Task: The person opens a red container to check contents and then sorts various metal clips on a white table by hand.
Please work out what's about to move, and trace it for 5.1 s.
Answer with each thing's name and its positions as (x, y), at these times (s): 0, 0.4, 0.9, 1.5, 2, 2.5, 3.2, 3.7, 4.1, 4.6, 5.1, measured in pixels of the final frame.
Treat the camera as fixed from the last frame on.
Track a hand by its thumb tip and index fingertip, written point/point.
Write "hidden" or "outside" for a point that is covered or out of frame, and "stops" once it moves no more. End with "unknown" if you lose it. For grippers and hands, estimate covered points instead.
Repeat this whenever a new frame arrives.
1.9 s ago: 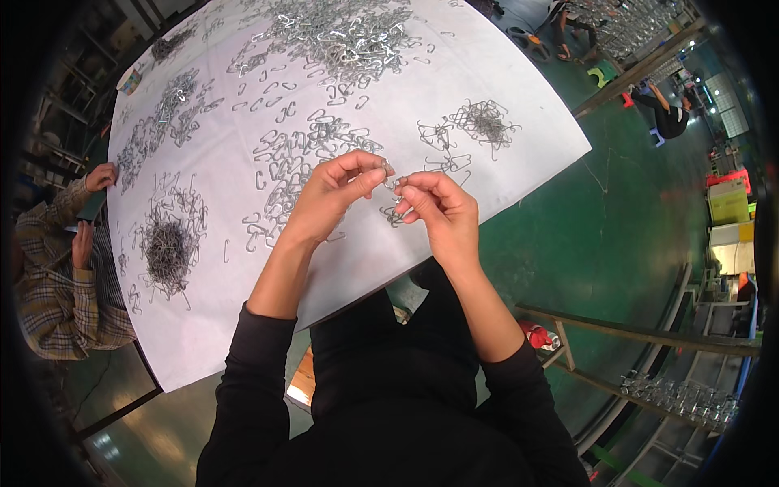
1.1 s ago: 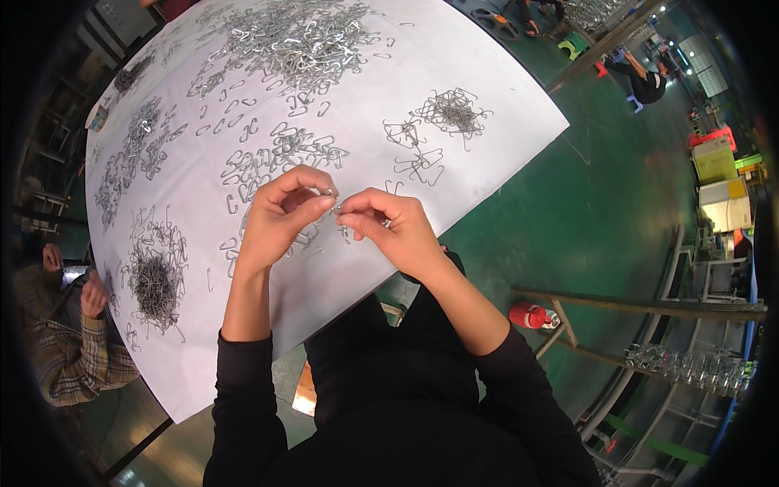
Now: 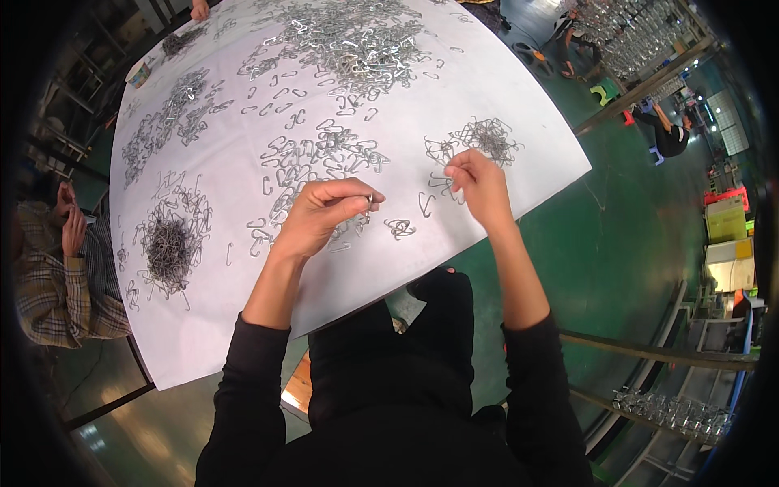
chain of metal clips and wire hooks: (369, 207) (393, 218) (416, 232) (447, 285) (444, 303) (444, 305) (454, 278) (438, 284) (435, 284) (450, 289) (446, 298)
left hand: (367, 202)/(374, 203) (382, 214)/(391, 206) (363, 198)/(370, 186) (350, 209)/(342, 195) (354, 212)/(349, 205) (360, 216)/(364, 203) (456, 283)/(451, 272) (444, 288)/(439, 280) (436, 289)/(431, 270) (444, 294)/(435, 263) (349, 205)/(349, 192)
right hand: (450, 171)/(451, 168) (417, 209)/(418, 205) (437, 226)/(438, 220) (463, 285)/(466, 279) (449, 304)/(453, 298) (449, 303)/(453, 297) (446, 295)/(453, 287) (454, 194)/(459, 195) (461, 204)/(455, 209) (464, 284)/(458, 277) (467, 292)/(464, 288)

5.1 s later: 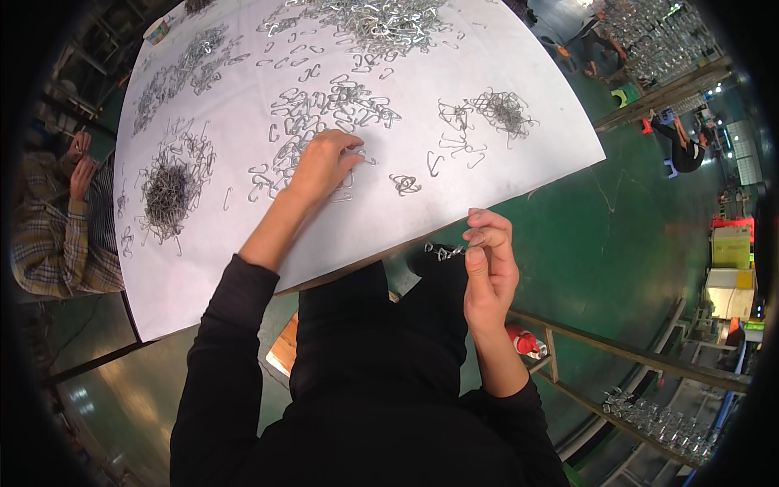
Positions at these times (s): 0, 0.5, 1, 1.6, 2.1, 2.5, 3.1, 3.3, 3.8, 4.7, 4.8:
chain of metal clips and wire hooks: (447, 252) (436, 250) (456, 229) (448, 244) (443, 241) (452, 245) (433, 249) (432, 250) (433, 247) (426, 237) (427, 235)
silver C-shaped clip: (364, 157) (397, 184) (460, 226) hidden hidden hidden hidden hidden hidden hidden hidden
left hand: (356, 159)/(357, 145) (395, 187)/(392, 183) (446, 234)/(444, 228) (436, 250)/(434, 244) (430, 251)/(427, 243) (439, 256)/(437, 246) (347, 182)/(344, 165) (355, 178)/(350, 165) (448, 220)/(444, 211) (424, 246)/(426, 234) (423, 244)/(424, 226)
right hand: (470, 248)/(467, 244) (451, 248)/(454, 246) (443, 247)/(447, 240) (474, 152)/(475, 146) (490, 207)/(482, 209) (487, 238)/(482, 232) (469, 248)/(471, 245) (462, 250)/(465, 245) (438, 252)/(444, 242) (449, 137)/(454, 134) (455, 135)/(458, 134)

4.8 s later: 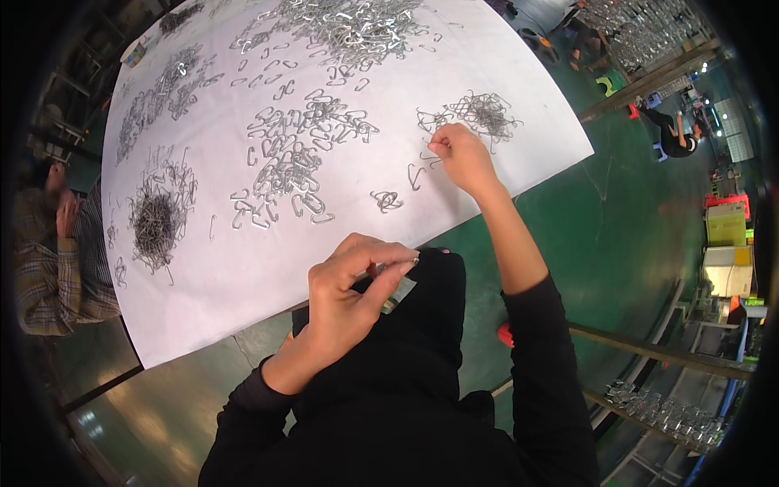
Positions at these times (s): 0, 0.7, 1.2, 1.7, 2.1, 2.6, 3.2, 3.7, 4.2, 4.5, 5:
chain of metal clips and wire hooks: (407, 261) (424, 267) (410, 278) (408, 279) (414, 279) (429, 260) (413, 274) (415, 273) (412, 281) (416, 283) (418, 270)
left hand: (404, 270)/(403, 252) (418, 278)/(408, 240) (312, 228)/(309, 216) (314, 224)/(308, 211) (390, 242)/(386, 237) (422, 269)/(418, 259) (402, 281)/(396, 274) (403, 283)/(397, 276) (401, 290)/(396, 283) (404, 291)/(399, 284) (405, 280)/(400, 274)
right hand: (434, 144)/(437, 143) (448, 257)/(442, 252) (454, 279)/(454, 272) (440, 285)/(444, 278) (424, 283)/(431, 279) (431, 274)/(436, 262) (422, 148)/(426, 145) (419, 125)/(421, 122) (440, 114)/(442, 111) (410, 119)/(419, 116) (462, 206)/(453, 209)

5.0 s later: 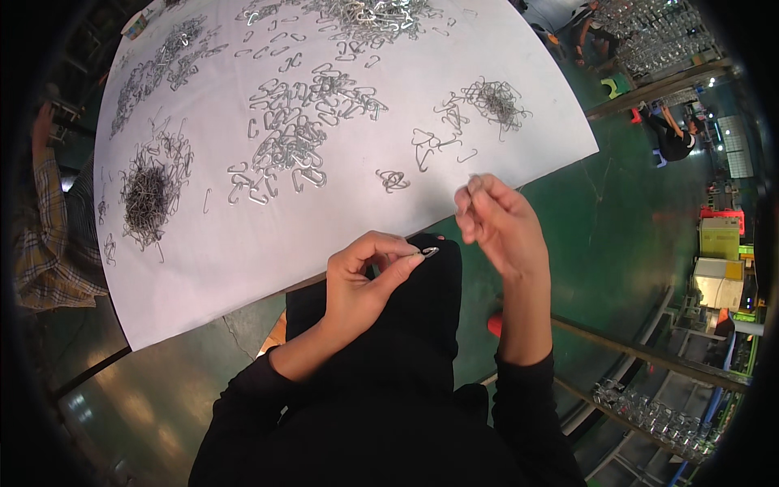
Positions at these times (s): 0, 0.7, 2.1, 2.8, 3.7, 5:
chain of metal clips and wire hooks: (427, 252) (432, 266) (409, 267) (430, 250) (419, 257) (418, 260)
left hand: (413, 262)/(409, 255) (420, 272)/(416, 255) (315, 189)/(314, 184) (415, 259)/(416, 249) (403, 263)/(403, 259) (310, 183)/(306, 165)
right hand: (477, 190)/(467, 192) (473, 266)/(473, 257) (442, 268)/(441, 266) (451, 244)/(455, 230) (467, 134)/(467, 135) (463, 264)/(465, 257)

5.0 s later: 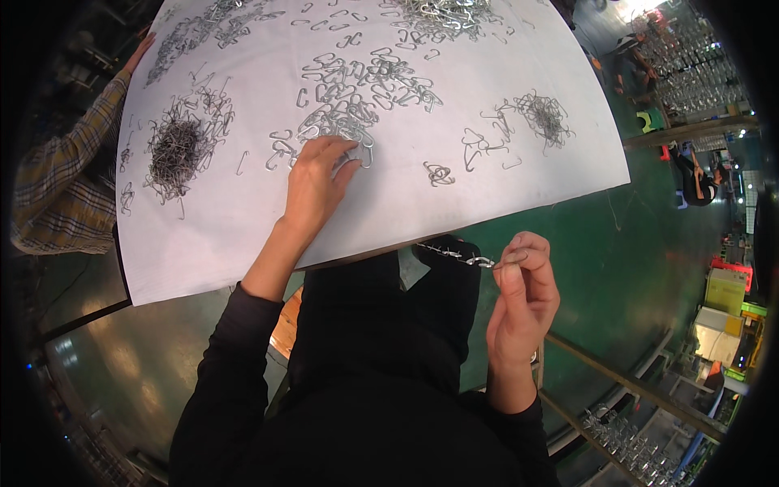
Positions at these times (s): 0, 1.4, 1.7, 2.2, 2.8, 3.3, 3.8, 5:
chain of metal clips and wire hooks: (463, 257) (487, 244) (470, 253) (432, 273) (482, 256) (486, 264) (464, 263) (481, 245)
left hand: (354, 163)/(353, 144) (484, 245)/(490, 236) (478, 253)/(486, 244) (469, 262)/(478, 252) (474, 260)/(485, 240) (472, 267)/(486, 239) (364, 163)/(358, 144) (474, 251)/(475, 243)
right hand: (506, 268)/(508, 260) (478, 254)/(482, 247) (517, 171)/(517, 168) (484, 117)/(487, 119) (522, 259)/(517, 253) (513, 268)/(518, 258) (508, 279)/(511, 273) (523, 302)/(558, 299)

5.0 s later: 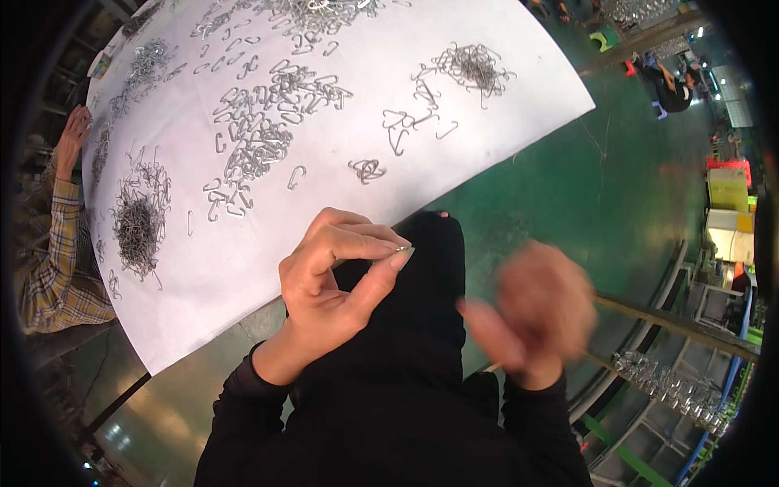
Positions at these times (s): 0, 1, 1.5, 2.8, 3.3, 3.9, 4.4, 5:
chain of metal clips and wire hooks: (402, 248) (418, 261) (425, 240) (669, 372) outside outside stops
thin wire hook: (448, 130) (450, 134) (487, 221) hidden hidden hidden hidden hidden
left hand: (399, 255)/(390, 250) (406, 264)/(406, 262) (437, 242)/(438, 229) (464, 182)/(489, 166) (442, 167)/(475, 161) (441, 165)/(469, 162) (450, 161)/(464, 162) (450, 159)/(469, 161)
right hand: (458, 307)/(498, 298) (451, 136)/(454, 130) (502, 206)/(488, 202) unknown

